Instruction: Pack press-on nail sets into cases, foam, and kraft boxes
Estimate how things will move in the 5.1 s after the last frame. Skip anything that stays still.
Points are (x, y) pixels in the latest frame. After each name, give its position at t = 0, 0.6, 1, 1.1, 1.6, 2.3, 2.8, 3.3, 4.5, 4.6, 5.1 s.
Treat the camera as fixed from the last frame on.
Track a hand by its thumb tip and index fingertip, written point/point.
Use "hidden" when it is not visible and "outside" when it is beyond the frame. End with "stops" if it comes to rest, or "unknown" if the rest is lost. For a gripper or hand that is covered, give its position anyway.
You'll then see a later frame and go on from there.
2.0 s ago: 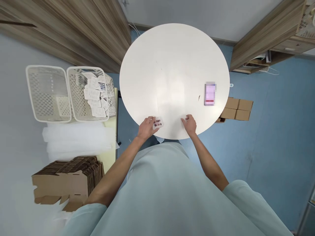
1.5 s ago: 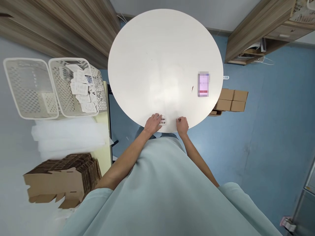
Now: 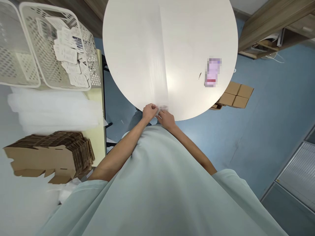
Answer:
white foam wrap strip: (157, 66) (152, 68) (153, 67) (153, 66) (154, 68) (147, 67) (147, 64) (145, 62) (156, 68) (156, 68) (157, 88)
left hand: (157, 108)/(157, 108) (155, 109)/(156, 109) (156, 112)/(158, 104) (160, 115)/(163, 106) (158, 117)/(164, 106) (161, 111)/(157, 104) (154, 102)/(149, 98) (157, 104)/(159, 94) (155, 96)/(155, 89) (154, 97)/(157, 91) (158, 117)/(157, 107)
right hand: (157, 116)/(158, 117) (165, 107)/(167, 108) (164, 107)/(166, 109) (164, 107)/(166, 109) (165, 106)/(168, 107) (164, 104)/(163, 101) (163, 98)/(165, 96) (162, 99)/(158, 94) (160, 95)/(159, 91) (160, 96)/(157, 90) (161, 115)/(159, 106)

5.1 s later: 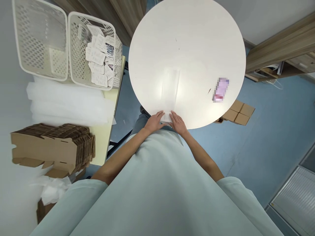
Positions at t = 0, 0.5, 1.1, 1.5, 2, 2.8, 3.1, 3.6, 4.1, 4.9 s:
white foam wrap strip: (169, 96) (169, 91) (170, 93) (168, 101) (167, 97) (167, 109) (167, 105) (166, 104) (156, 106) (152, 104)
left hand: (166, 123)/(166, 113) (164, 110)/(162, 112) (164, 113)/(168, 105) (164, 120)/(165, 110) (164, 105)/(161, 103) (164, 123)/(166, 113) (165, 111)/(163, 109) (164, 107)/(161, 105) (150, 102)/(154, 100) (143, 113)/(140, 109)
right hand: (169, 121)/(168, 113) (171, 108)/(172, 108) (169, 113)/(169, 105) (168, 120)/(168, 111) (171, 103)/(174, 97) (166, 122)/(166, 114) (169, 110)/(169, 107) (171, 105)/(170, 100) (156, 108)/(159, 109) (152, 105)/(157, 104)

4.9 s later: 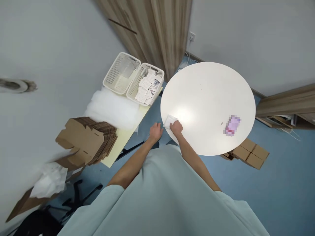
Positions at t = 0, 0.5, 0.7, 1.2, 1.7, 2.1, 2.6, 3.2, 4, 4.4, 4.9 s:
kraft cardboard mailer box: (81, 141) (81, 141) (81, 141) (82, 141) (78, 141) (78, 142) (41, 144) (180, 121) (196, 125) stops
left hand: (162, 128)/(161, 125) (135, 142)/(135, 139) (110, 148)/(110, 143) (93, 153)/(97, 150) (91, 153)/(96, 151) (91, 154)/(96, 149) (30, 170)/(33, 157) (165, 135)/(177, 134) (179, 135)/(186, 130) (180, 133)/(183, 133) (179, 132)/(183, 132)
right hand: (171, 123)/(175, 124) (169, 130)/(172, 131) (158, 138)/(161, 139) (115, 151)/(119, 145) (104, 156)/(103, 147) (106, 157)/(104, 149) (58, 149)/(80, 148) (201, 143)/(199, 144) (210, 139)/(212, 136) (204, 130)/(206, 125) (197, 129)/(202, 122)

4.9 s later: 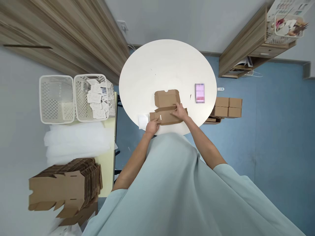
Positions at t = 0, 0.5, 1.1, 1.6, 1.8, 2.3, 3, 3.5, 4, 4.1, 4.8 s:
white foam wrap strip: (143, 121) (143, 121) (143, 121) (143, 121) (143, 121) (143, 121) (143, 121) (143, 121) (144, 120) (144, 121) (150, 121)
left hand: (158, 125)/(162, 123) (158, 122)/(158, 116) (153, 121)/(151, 117) (163, 119)/(161, 118) (160, 120)/(160, 118) (160, 120)/(160, 119) (161, 119)/(160, 118) (160, 120)/(161, 118) (151, 120)/(147, 118) (146, 122)/(140, 120) (148, 122)/(143, 121)
right hand: (171, 114)/(173, 105) (173, 124)/(174, 108) (172, 124)/(174, 109) (172, 126)/(174, 108) (172, 126)/(173, 108) (183, 118)/(185, 111) (177, 117)/(179, 118) (181, 118)/(180, 119) (180, 117)/(183, 120) (181, 118)/(184, 122) (179, 122)/(180, 124)

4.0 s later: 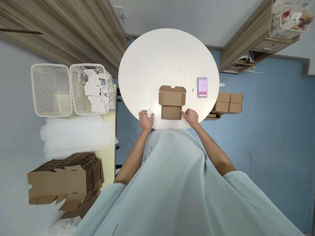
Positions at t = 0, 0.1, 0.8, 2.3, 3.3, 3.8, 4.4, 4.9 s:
white foam wrap strip: (145, 113) (144, 115) (152, 115) (171, 113) (172, 107) hidden hidden hidden
kraft cardboard mailer box: (172, 104) (172, 104) (172, 104) (171, 103) (173, 104) (173, 108) (173, 112) (172, 112)
left hand: (152, 114)/(148, 112) (147, 116)/(140, 114) (150, 116)/(145, 115) (167, 111)/(166, 111) (167, 101)/(160, 89) (166, 116)/(162, 105) (163, 121)/(165, 116) (162, 120)/(164, 116)
right hand: (182, 111)/(185, 115) (183, 113)/(186, 116) (181, 116)/(182, 118) (175, 111)/(175, 113) (181, 98)/(187, 88) (182, 116)/(186, 106) (183, 121)/(182, 118) (181, 121)/(180, 119)

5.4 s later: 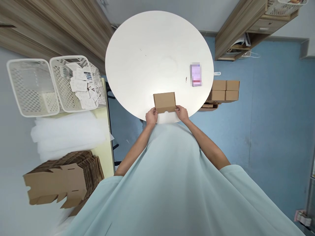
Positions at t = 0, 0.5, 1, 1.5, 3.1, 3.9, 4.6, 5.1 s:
left hand: (156, 112)/(157, 107) (155, 110)/(156, 106) (155, 110)/(156, 106) (155, 110)/(155, 106) (155, 103)/(154, 103) (154, 107)/(154, 102) stops
right hand: (176, 109)/(174, 107) (174, 109)/(173, 106) (174, 111)/(173, 108) (173, 108)/(174, 109) (176, 104)/(174, 105) (176, 106)/(175, 107) (176, 103)/(175, 99) (176, 102)/(175, 100)

